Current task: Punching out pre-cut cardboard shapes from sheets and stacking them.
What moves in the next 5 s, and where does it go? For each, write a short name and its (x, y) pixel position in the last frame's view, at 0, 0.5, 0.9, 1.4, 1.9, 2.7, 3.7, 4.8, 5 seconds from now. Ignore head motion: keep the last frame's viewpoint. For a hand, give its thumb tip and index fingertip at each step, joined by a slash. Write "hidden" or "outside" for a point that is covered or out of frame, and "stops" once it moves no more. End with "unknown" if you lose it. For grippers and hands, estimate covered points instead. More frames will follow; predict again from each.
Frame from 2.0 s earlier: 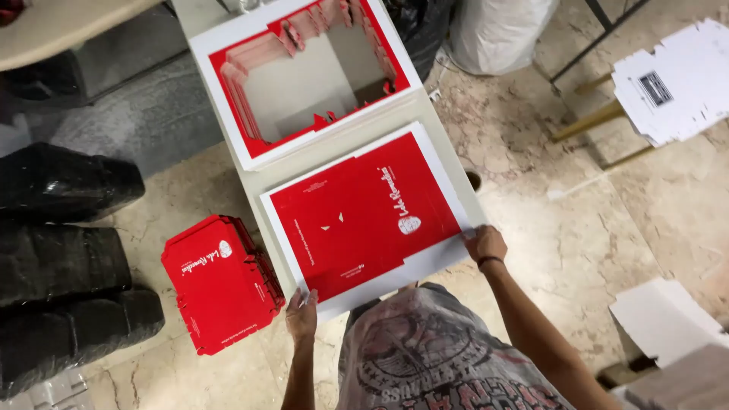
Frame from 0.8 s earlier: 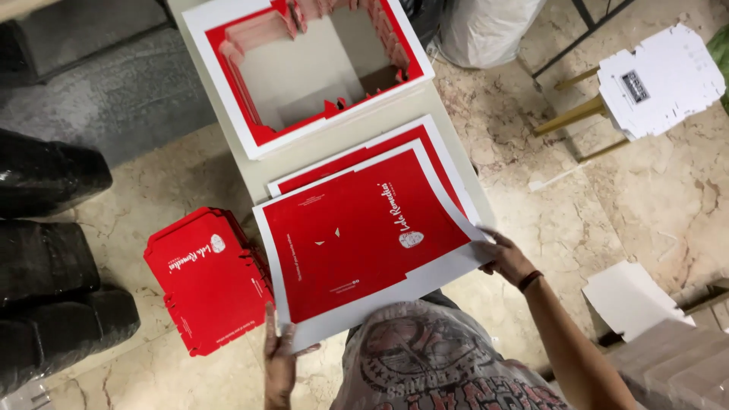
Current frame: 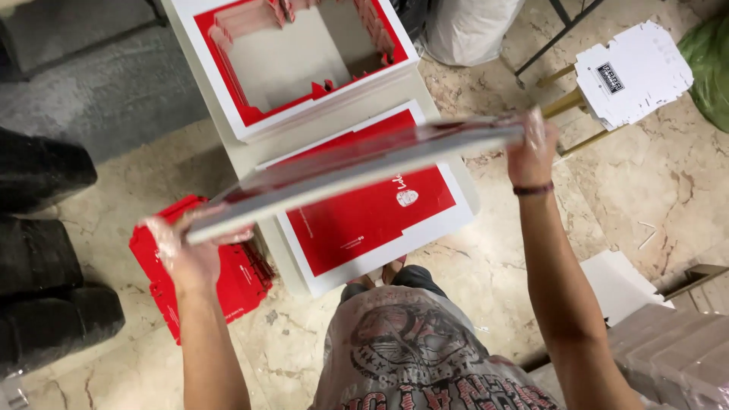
bunch of red die-cut box blanks: (359, 163) (372, 213) (368, 208) (373, 208) (370, 201) (369, 204) (369, 196) (373, 189) (376, 190)
bunch of red and white cardboard sheet borders: (359, 165) (375, 215) (372, 209) (378, 209) (373, 201) (372, 204) (371, 198) (374, 192) (380, 192)
left hand: (157, 223)/(177, 199) (328, 302)/(307, 291) (440, 222)/(411, 180) (434, 221)/(432, 168) (413, 192)/(424, 157) (402, 204)/(400, 166) (396, 248)/(418, 204) (390, 247)/(405, 210) (397, 250)/(409, 210)
right hand: (502, 124)/(504, 113) (479, 230)/(476, 228) (462, 220)/(462, 226) (454, 171)/(451, 181) (424, 138)/(443, 146) (397, 159)/(395, 156) (449, 222)/(445, 223) (410, 249)/(403, 249) (414, 256)/(414, 252)

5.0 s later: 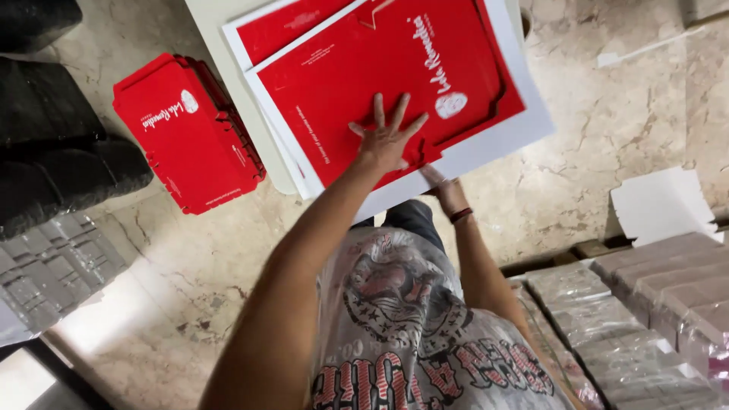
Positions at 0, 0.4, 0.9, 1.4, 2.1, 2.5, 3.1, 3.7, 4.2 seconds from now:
bunch of red die-cut box blanks: (390, 77) (399, 79) (392, 76) (389, 87) (391, 91) (390, 97) (388, 94) (390, 90) (385, 122)
bunch of red and white cardboard sheet borders: (393, 82) (403, 83) (396, 80) (395, 91) (395, 96) (394, 102) (392, 99) (397, 97) (394, 124)
left hand: (401, 164)/(426, 114) (405, 156)/(431, 111) (404, 153)/(425, 111) (395, 150)/(413, 114) (345, 186)/(362, 129) (338, 187)/(368, 132) (334, 138)/(366, 100) (327, 131)/(346, 75) (294, 171)/(292, 176)
right hand: (423, 170)/(426, 163) (431, 163)/(428, 158) (421, 155)/(419, 163) (440, 165)/(437, 168) (372, 193)/(372, 216) (356, 196)/(359, 201) (363, 200)/(358, 205) (363, 216)/(356, 204) (417, 205)/(440, 205)

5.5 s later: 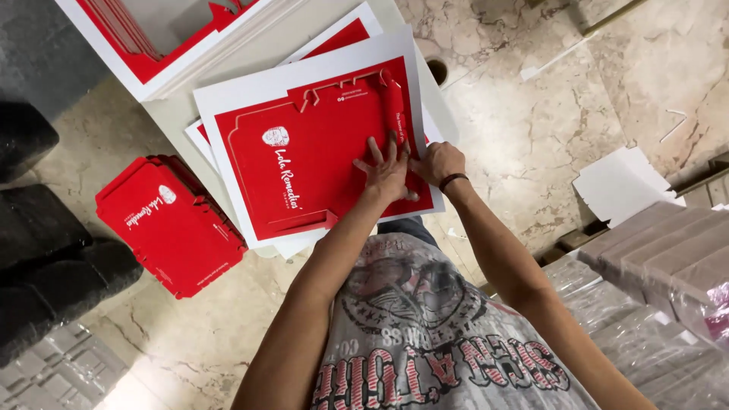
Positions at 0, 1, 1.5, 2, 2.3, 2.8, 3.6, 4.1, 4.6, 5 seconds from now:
bunch of red die-cut box blanks: (319, 157) (319, 152) (333, 148) (334, 153) (336, 150) (335, 152) (354, 143) (360, 140) (359, 149) (360, 143)
bunch of red and white cardboard sheet borders: (319, 148) (321, 139) (337, 132) (336, 136) (335, 134) (333, 134) (338, 140) stops
left hand: (412, 199)/(407, 143) (413, 186)/(408, 133) (423, 166)/(418, 128) (416, 174)/(415, 120) (413, 173)/(415, 120) (418, 170)/(417, 127) (369, 207)/(358, 155) (366, 204)/(361, 147) (371, 195)/(358, 142) (303, 196)/(272, 179)
right hand: (406, 164)/(427, 164) (424, 183)/(421, 201) (438, 165)/(442, 180) (433, 175)/(431, 186) (432, 168)/(435, 188) (420, 189)/(438, 198) (381, 194)/(397, 205) (382, 194)/(382, 209) (382, 200)/(380, 202) (378, 197)/(384, 217)

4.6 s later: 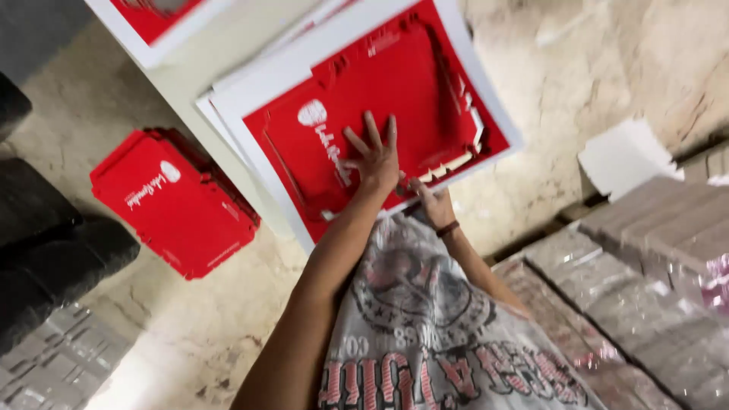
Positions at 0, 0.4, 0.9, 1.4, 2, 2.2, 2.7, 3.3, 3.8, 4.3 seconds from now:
bunch of red and white cardboard sheet borders: (368, 117) (370, 113) (363, 115) (377, 115) (370, 118) (368, 129) (371, 127) outside outside outside
left hand: (400, 175)/(389, 118) (333, 177)/(300, 159) (315, 181)/(274, 182) (309, 177)/(273, 175) (296, 172)/(264, 180) (292, 202)/(250, 208) (291, 198)/(253, 201) (154, 72)/(102, 71) outside (186, 57)/(188, 8)
right hand: (413, 180)/(409, 183) (412, 178)/(413, 198) (450, 87)/(472, 64) (461, 76)/(475, 54) (457, 65)/(480, 33) (478, 78)/(501, 37) (481, 68)/(503, 31) outside outside outside

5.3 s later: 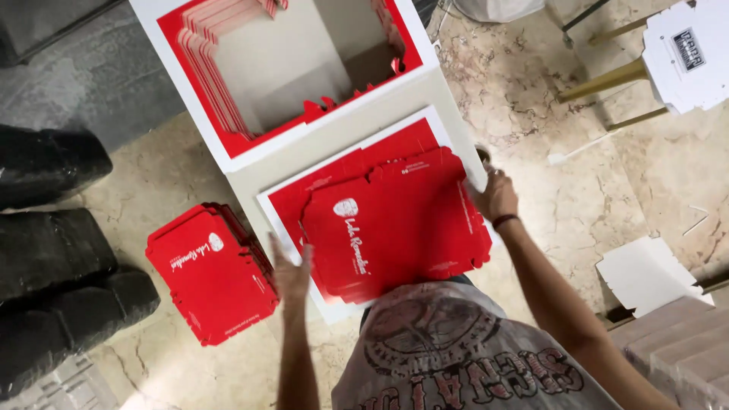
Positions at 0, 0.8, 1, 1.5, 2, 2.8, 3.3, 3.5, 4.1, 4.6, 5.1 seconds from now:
bunch of red die-cut box blanks: (393, 225) (423, 227) (437, 221) (326, 275) (200, 291) (213, 277) (206, 264) (207, 271) stops
bunch of red printed sheets with white margins: (353, 169) (353, 169) (353, 169) (353, 169) (353, 169) (353, 169) (353, 169) (353, 169) (353, 169) (369, 207) (369, 208)
left hand: (308, 244)/(267, 231) (371, 295)/(355, 280) (335, 307)/(319, 287) (201, 338)/(186, 325) (78, 298)/(37, 276) (244, 335)/(254, 335) (233, 309)/(246, 308) (260, 337)/(256, 332) (311, 286)/(293, 280) (324, 280)/(299, 276) (324, 283)/(302, 277)
right hand: (463, 187)/(485, 167) (486, 192)/(486, 178) (543, 191)/(536, 163) (361, 326)/(359, 310) (220, 371)/(240, 366) (445, 386)/(449, 379) outside (445, 387)/(454, 379) (472, 221)/(483, 216) stops

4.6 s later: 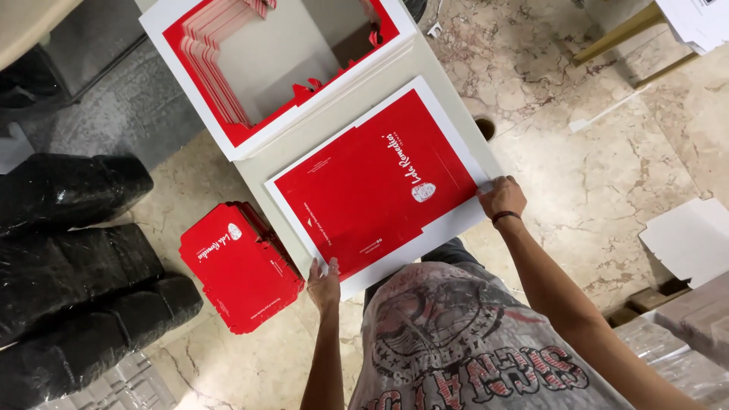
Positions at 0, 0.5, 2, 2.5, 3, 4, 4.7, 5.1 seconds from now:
bunch of red printed sheets with white margins: (376, 188) (374, 189) (378, 227) (379, 216) (385, 216) (387, 209) (385, 205) (387, 202)
left hand: (338, 260)/(315, 259) (336, 261)/(318, 259) (334, 310)/(320, 298) (451, 207)/(406, 176) (432, 205)/(426, 156) (412, 210)/(404, 161) (415, 211)/(408, 161) (415, 218)/(423, 174)
right hand: (477, 192)/(491, 187) (479, 191)/(494, 187) (482, 229)/(487, 234) (480, 220)/(484, 218) (472, 166)/(472, 170) (405, 150)/(407, 127) (399, 127)/(398, 103) (525, 222)/(517, 245)

